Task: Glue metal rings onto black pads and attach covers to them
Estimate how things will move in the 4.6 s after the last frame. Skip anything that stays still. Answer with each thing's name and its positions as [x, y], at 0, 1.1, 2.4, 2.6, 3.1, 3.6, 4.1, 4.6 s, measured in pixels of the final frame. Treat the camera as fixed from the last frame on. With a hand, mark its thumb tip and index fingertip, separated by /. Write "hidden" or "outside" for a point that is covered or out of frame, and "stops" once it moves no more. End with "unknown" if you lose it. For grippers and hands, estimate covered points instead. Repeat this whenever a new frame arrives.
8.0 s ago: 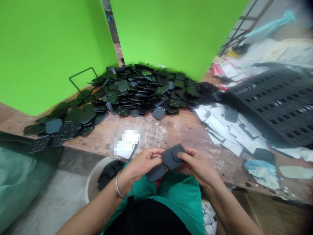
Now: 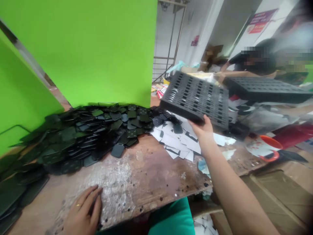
black slotted foam tray: [197, 99] [198, 117] [202, 116] stops
black hinged pad: hidden [145, 147] [104, 186] [108, 193] [107, 194] [101, 191] [96, 190] [96, 191]
left hand: [100, 200]/[100, 191] [98, 196]/[102, 187] [103, 194]/[102, 181] [109, 206]/[102, 187] [104, 217]/[103, 198] [96, 205]/[97, 193] [110, 198]/[112, 182] [122, 201]/[119, 182]
right hand: [205, 114]/[200, 111] [156, 143]/[152, 139] unknown

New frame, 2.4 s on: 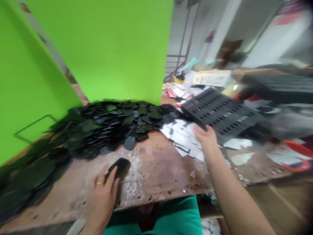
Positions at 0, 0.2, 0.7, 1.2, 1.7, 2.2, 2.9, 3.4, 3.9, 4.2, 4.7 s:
blue and white cloth: [221, 169] [221, 169] [221, 169] [221, 169] [221, 169] [221, 169] [221, 169] [221, 169] [221, 169] [221, 169] [156, 165]
black hinged pad: [117, 172] [121, 179] [120, 179] [115, 176] [111, 175] stops
black hinged pad: hidden hidden hidden hidden [126, 176] [128, 173] [131, 172] stops
black hinged pad: hidden hidden hidden hidden hidden hidden [152, 163] [156, 171] [156, 172] [154, 172] [154, 166]
left hand: [117, 178]/[116, 167] [122, 190]/[116, 172] [118, 198]/[117, 182] [111, 187]/[112, 177] [123, 182]/[125, 169] [133, 187]/[131, 170] [148, 175]/[148, 168] [157, 172]/[161, 172] [156, 173]/[160, 172] [152, 171]/[160, 171] [153, 169]/[158, 161]

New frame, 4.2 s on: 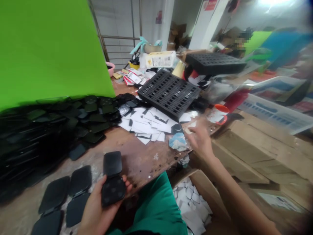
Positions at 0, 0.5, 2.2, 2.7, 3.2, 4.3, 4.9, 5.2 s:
black slotted foam tray: [169, 94] [169, 94] outside [104, 88] [171, 74] [135, 89] stops
blue and white cloth: [178, 142] [112, 170] [133, 166] [133, 166] [133, 166] [101, 170] [144, 152] [144, 152]
black hinged pad: [113, 178] [110, 173] hidden [65, 208] [67, 205] [97, 210] [94, 200] [99, 186]
left hand: [111, 177]/[121, 173] [111, 175]/[117, 164] unknown
right hand: [190, 133]/[190, 130] [114, 187]/[103, 172] [113, 107]/[112, 104] [143, 102]/[142, 102] [182, 84]/[190, 76] [104, 170]/[96, 165] [102, 176]/[103, 161] [105, 170]/[99, 162]

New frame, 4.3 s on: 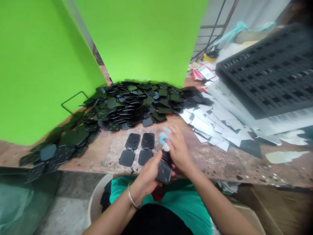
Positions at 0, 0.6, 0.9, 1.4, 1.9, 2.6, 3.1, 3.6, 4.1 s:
blue and white cloth: [165, 139] [199, 145] [199, 145] [199, 145] [197, 142] [195, 139] [195, 139] [201, 146] [195, 155]
black hinged pad: [165, 163] [163, 156] [162, 150] [154, 150] [154, 148] stops
black hinged pad: hidden hidden hidden hidden hidden [180, 159] [185, 159] [181, 155] [184, 148]
left hand: [165, 150]/[172, 157] [162, 161]/[161, 145] [140, 154]/[144, 144] [137, 155]/[139, 145] [157, 155]/[158, 142] [179, 154]/[177, 144] [186, 175]/[182, 148] [181, 160]/[181, 142] [185, 161]/[182, 146]
right hand: [168, 140]/[162, 134] [163, 144]/[164, 133] [161, 141]/[158, 133] [155, 135]/[152, 128] [169, 115]/[167, 115] [191, 150]/[189, 142] [192, 147]/[188, 142] [201, 147]/[198, 140] [188, 143]/[186, 148]

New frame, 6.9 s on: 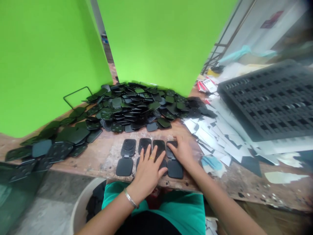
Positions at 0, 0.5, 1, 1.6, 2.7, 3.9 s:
blue and white cloth: [213, 165] [213, 165] [213, 165] [212, 163] [191, 161] [218, 167]
black hinged pad: [174, 159] [169, 164] [173, 155] stops
black hinged pad: hidden hidden hidden [169, 148] [183, 183] [177, 182]
left hand: [163, 168]/[166, 152] [156, 169]/[162, 154] [160, 162]/[163, 148] [179, 154]/[174, 153] [190, 188]/[188, 170] [182, 179]/[180, 171]
right hand: [170, 143]/[171, 138] [159, 150]/[161, 139] unknown

